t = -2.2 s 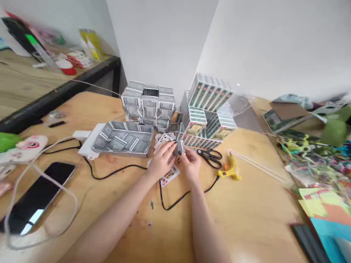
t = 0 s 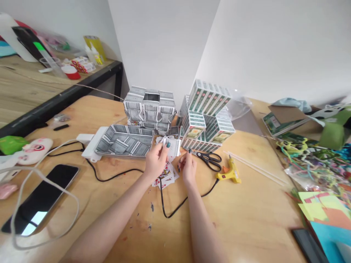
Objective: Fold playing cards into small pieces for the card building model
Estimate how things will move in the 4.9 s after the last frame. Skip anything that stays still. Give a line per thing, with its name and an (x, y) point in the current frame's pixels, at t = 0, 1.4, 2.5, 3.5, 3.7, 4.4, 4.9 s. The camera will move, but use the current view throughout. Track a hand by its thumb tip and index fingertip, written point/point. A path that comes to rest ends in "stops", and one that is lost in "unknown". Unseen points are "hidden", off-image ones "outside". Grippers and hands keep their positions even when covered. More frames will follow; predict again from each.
red face playing card: hidden (171, 155) (187, 149) (185, 153) (190, 149) (184, 153) (185, 152)
right hand: (189, 152)/(182, 163) (162, 174)/(164, 162) (187, 153)/(189, 152) (188, 154)/(190, 154) (191, 156)/(196, 154) (188, 157)/(191, 154) (190, 157)/(191, 155)

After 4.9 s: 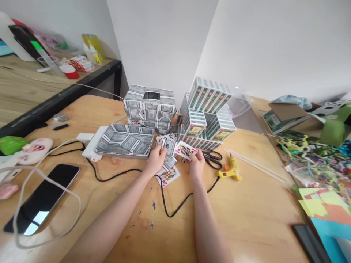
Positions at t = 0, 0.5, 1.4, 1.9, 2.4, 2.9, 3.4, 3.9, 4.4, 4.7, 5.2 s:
left hand: (166, 149)/(165, 154) (165, 147)/(166, 152) (166, 147)/(166, 152) (166, 146)/(168, 151) (166, 146)/(165, 155) (165, 146)/(163, 156) (166, 146)/(164, 156) (164, 145)/(166, 152) (162, 144)/(166, 145) (163, 144)/(166, 147) (163, 145)/(165, 150)
right hand: (190, 155)/(191, 153) (190, 157)/(188, 148) (191, 152)/(194, 144) (190, 153)/(191, 146) (193, 154)/(194, 148) (193, 154)/(192, 149) (192, 154)/(191, 150) (192, 152)/(190, 146) (189, 151)/(186, 155) (189, 151)/(190, 160) (188, 152)/(189, 159)

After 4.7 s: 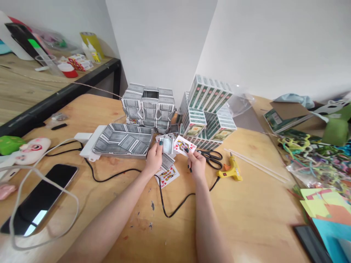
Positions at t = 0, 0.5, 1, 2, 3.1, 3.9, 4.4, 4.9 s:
folded gray-backed playing card: (167, 161) (167, 161) (167, 161) (167, 161) (167, 161) (167, 161) (167, 166) (177, 159)
red face playing card: (185, 147) (184, 148) (181, 149) (180, 153) (182, 152) (183, 152) (176, 148) (176, 145)
left hand: (162, 144)/(165, 147) (162, 145)/(164, 150) (162, 145)/(164, 151) (161, 150)/(161, 153) (166, 148)/(165, 154) (171, 151)/(169, 155) (165, 145)/(166, 144) (163, 144)/(165, 144)
right hand: (188, 151)/(190, 160) (187, 152)/(188, 159) (185, 153)/(184, 158) (184, 157)/(186, 162) (187, 152)/(187, 155) (182, 152)/(182, 156) (167, 168)/(174, 163) (181, 156)/(180, 160)

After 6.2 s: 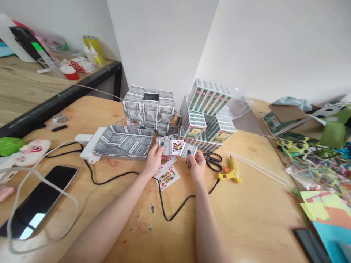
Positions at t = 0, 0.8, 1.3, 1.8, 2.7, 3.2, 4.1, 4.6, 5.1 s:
folded gray-backed playing card: (166, 147) (168, 150) (169, 152) (169, 152) (170, 153) (170, 152) (171, 155) (167, 154) (167, 154)
folded gray-backed playing card: (189, 150) (191, 154) (191, 155) (190, 156) (184, 156) (184, 155) (185, 155) (181, 155) (181, 157)
red face playing card: (177, 147) (179, 150) (180, 153) (179, 154) hidden hidden hidden hidden hidden
left hand: (165, 145)/(167, 146) (168, 147)/(168, 150) (170, 150)/(168, 154) (169, 150)/(167, 153) (170, 152)/(167, 156) (170, 151)/(166, 156) (165, 154)/(173, 146) (171, 154)/(170, 150) (172, 156)/(170, 149)
right hand: (190, 153)/(191, 154) (190, 152)/(191, 154) (191, 153)/(193, 147) (189, 153)/(188, 152) (184, 153)/(185, 153) (183, 153)/(184, 152) (187, 154)/(189, 145) (187, 153)/(184, 151) (188, 157)/(184, 153)

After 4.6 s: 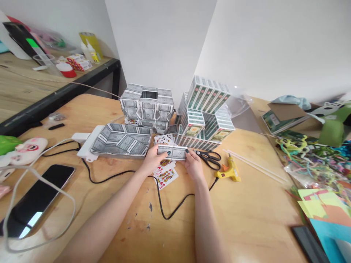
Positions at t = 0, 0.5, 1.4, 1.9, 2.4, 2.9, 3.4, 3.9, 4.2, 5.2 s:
folded gray-backed playing card: (166, 152) (165, 153) (165, 153) (170, 152) (168, 151) (169, 151) (169, 151) (127, 136) (122, 142) (126, 137)
folded gray-backed playing card: (179, 153) (180, 156) (178, 156) (181, 154) (181, 155) (181, 156) (182, 156) (142, 135) (140, 136) (132, 139)
left hand: (169, 153)/(169, 148) (170, 155)/(169, 148) (171, 156)/(167, 148) (168, 155)/(170, 150) (165, 157)/(170, 142) (170, 158)/(169, 142) (171, 155)/(168, 142) (127, 141)/(126, 131) (115, 141)/(119, 135) (126, 143)/(129, 136)
right hand: (186, 152)/(183, 149) (187, 155)/(183, 151) (184, 154)/(180, 151) (184, 155)/(185, 156) (188, 154)/(184, 149) (179, 155)/(180, 152) (188, 151)/(185, 151) (186, 152)/(183, 152) stops

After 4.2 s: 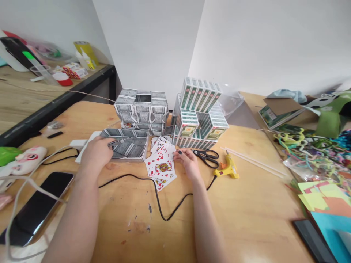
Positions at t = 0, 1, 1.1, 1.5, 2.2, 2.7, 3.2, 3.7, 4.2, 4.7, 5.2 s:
folded gray-backed playing card: (120, 146) (124, 141) (118, 136) (129, 143) (117, 134) (128, 145) (127, 144) (128, 147) (126, 136) (126, 132) (118, 135)
folded gray-backed playing card: (137, 140) (129, 143) (130, 137) (137, 145) (133, 130) (138, 146) (139, 145) (139, 148) (140, 135) (139, 133) (135, 137)
left hand: (113, 146)/(116, 140) (124, 147)/(126, 140) (118, 140)/(121, 133) (124, 147)/(128, 138) (117, 138)/(117, 136) (124, 150)/(127, 143) (125, 148)/(127, 137) (125, 150)/(129, 145) (123, 141)/(126, 131) (122, 137)/(124, 126) (119, 140)/(116, 125)

